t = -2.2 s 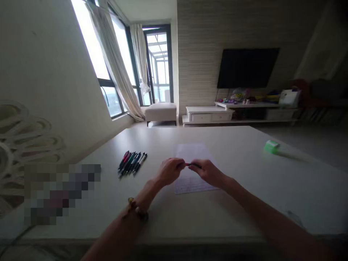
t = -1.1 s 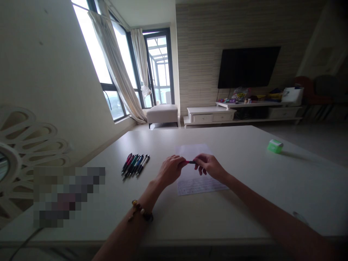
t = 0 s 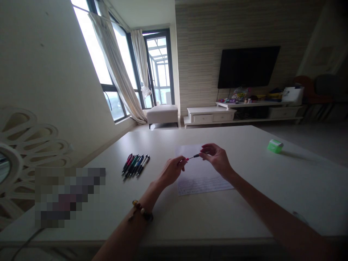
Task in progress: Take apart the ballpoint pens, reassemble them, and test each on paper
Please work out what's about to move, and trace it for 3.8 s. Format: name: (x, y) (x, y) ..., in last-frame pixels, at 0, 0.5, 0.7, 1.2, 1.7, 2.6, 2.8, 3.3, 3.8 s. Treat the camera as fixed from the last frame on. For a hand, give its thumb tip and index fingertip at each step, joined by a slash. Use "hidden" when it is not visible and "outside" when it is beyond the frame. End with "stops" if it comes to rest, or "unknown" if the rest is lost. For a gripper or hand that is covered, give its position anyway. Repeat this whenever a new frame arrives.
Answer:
pink pen barrel: (186, 159) (187, 163) (187, 162) (180, 157) (181, 158) (180, 161) (179, 159) (175, 154) (179, 158)
black grip section of pink pen: (197, 156) (197, 156) (206, 146) (209, 162) (212, 160) (212, 160) (210, 163) (212, 160) (208, 164)
thin ink refill: (191, 158) (192, 161) (196, 154) (186, 150) (187, 150) (187, 158) (184, 157) (181, 149) (184, 153)
left hand: (186, 161)/(188, 164) (192, 164)/(193, 168) (190, 161)/(192, 166) (186, 155)/(185, 160) (188, 156)/(187, 161) (183, 162)/(184, 165) (180, 161)/(180, 164) (178, 154)/(180, 157) (181, 157)/(182, 162)
right hand: (200, 154)/(203, 149) (200, 153)/(201, 146) (212, 142)/(213, 138) (204, 158)/(206, 157) (239, 181)/(243, 178) (224, 169)/(221, 165) (205, 159)/(203, 155) (206, 154)/(207, 153) (207, 161)/(204, 157)

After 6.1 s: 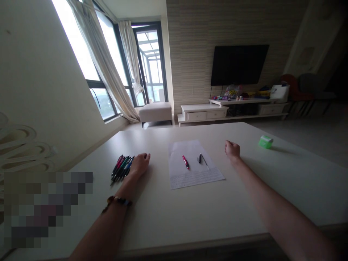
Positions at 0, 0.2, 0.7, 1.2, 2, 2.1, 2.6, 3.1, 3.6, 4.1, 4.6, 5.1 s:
pink pen barrel: (185, 162) (185, 162) (184, 160) (181, 162) (190, 155) (191, 155) (185, 153) (178, 152) (185, 157) stops
black grip section of pink pen: (200, 159) (200, 159) (200, 159) (200, 159) (200, 159) (200, 159) (200, 159) (200, 159) (200, 159) (200, 159) (201, 155) (200, 143)
thin ink refill: (204, 159) (204, 159) (206, 162) (204, 158) (199, 141) (196, 148) (188, 148) (181, 144) (189, 152) stops
small pen spring: (197, 159) (197, 159) (197, 159) hidden hidden hidden hidden hidden (195, 146) (193, 150) hidden hidden
left hand: (150, 154)/(149, 162) (153, 154)/(152, 161) (187, 159)/(181, 161) (182, 164)/(179, 167) (190, 160)/(190, 161) (190, 160)/(190, 161) (187, 153)/(190, 158) (180, 149)/(184, 157) (186, 157)/(187, 164) stops

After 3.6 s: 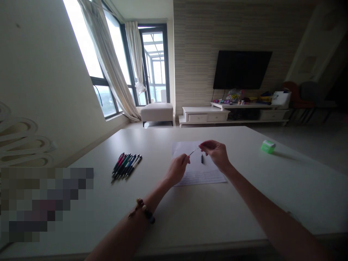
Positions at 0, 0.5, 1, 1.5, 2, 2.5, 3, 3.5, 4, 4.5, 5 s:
black grip section of pink pen: (202, 159) (202, 159) (203, 157) (203, 144) (198, 147) (190, 155) (192, 157) stops
left hand: (189, 157)/(189, 164) (189, 157)/(190, 165) (189, 157)/(190, 164) (189, 157)/(190, 165) (188, 157)/(190, 165) (190, 160)/(190, 157) (191, 161)/(190, 159) (190, 161)/(189, 162) stops
right hand: (199, 146)/(200, 146) (196, 150)/(197, 149) (200, 158)/(204, 156) (202, 145)/(207, 139) (200, 145)/(204, 141) (197, 149)/(197, 149) (196, 150)/(202, 161) (195, 152)/(202, 164) stops

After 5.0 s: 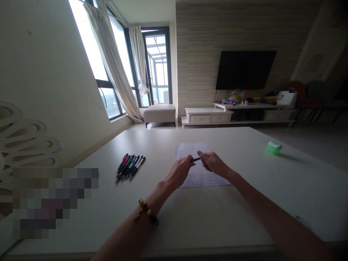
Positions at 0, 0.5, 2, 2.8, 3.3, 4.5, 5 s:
pink pen barrel: (191, 161) (191, 162) (215, 142) (219, 142) (226, 143) (218, 147) (218, 147)
black grip section of pink pen: (196, 159) (197, 160) (212, 157) (214, 158) (210, 152) (209, 156) (209, 155)
white sheet of paper: (198, 166) (198, 166) (197, 163) (192, 164) (183, 160) stops
left hand: (194, 164)/(193, 163) (195, 164)/(194, 163) (184, 171)/(185, 165) (195, 178)/(194, 168) (194, 179)/(193, 167) (194, 185)/(194, 170) (194, 185)/(194, 170)
right hand: (198, 153)/(204, 165) (198, 153)/(205, 166) (220, 135)/(217, 153) (225, 134)/(222, 151) (213, 143)/(211, 148) (208, 154)/(205, 157) (208, 154)/(206, 157)

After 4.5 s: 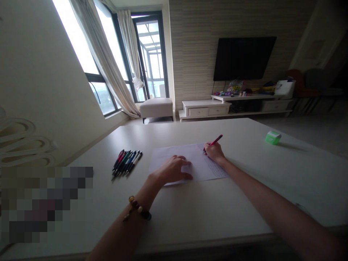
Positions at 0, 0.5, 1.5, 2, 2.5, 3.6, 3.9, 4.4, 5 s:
pink pen barrel: (217, 139) (217, 139) (229, 142) (233, 142) (230, 145) stops
black grip section of pink pen: (207, 149) (207, 148) hidden hidden (238, 152) stops
left hand: (192, 179)/(193, 164) (192, 179)/(193, 164) (188, 166)/(190, 160) (170, 148)/(171, 147) (141, 159)/(137, 161) (182, 165)/(180, 169) (181, 167)/(176, 175) (182, 163)/(179, 167) (184, 162)/(180, 171)
right hand: (206, 147)/(204, 150) (206, 146)/(204, 150) (228, 146)/(228, 138) (232, 145)/(235, 146) (233, 143)/(235, 144) (189, 157)/(187, 170) (186, 164)/(189, 173) (188, 152)/(195, 164) (187, 152)/(196, 163)

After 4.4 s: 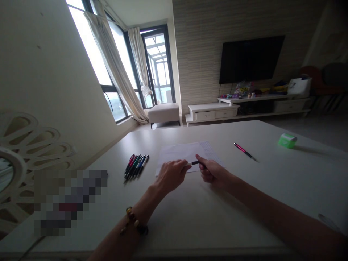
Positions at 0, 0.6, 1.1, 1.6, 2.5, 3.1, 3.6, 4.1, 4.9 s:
black grip section of silver pen: (195, 162) (194, 162) (197, 164) (191, 162) (191, 164) (194, 165) (194, 166) (195, 161) (213, 168)
left hand: (191, 167)/(187, 171) (192, 166)/(188, 175) (194, 164)/(193, 178) (186, 164)/(184, 169) (188, 166)/(187, 172) (188, 167)/(189, 169) (189, 167)/(192, 168) (190, 164)/(190, 169) (188, 163)/(189, 169)
right hand: (196, 155)/(203, 168) (195, 155)/(204, 167) (199, 158)/(204, 169) (196, 159)/(197, 168) (194, 163)/(192, 165) (196, 163)/(196, 164) (196, 167)/(196, 160) (199, 159)/(199, 152) (206, 159)/(206, 157)

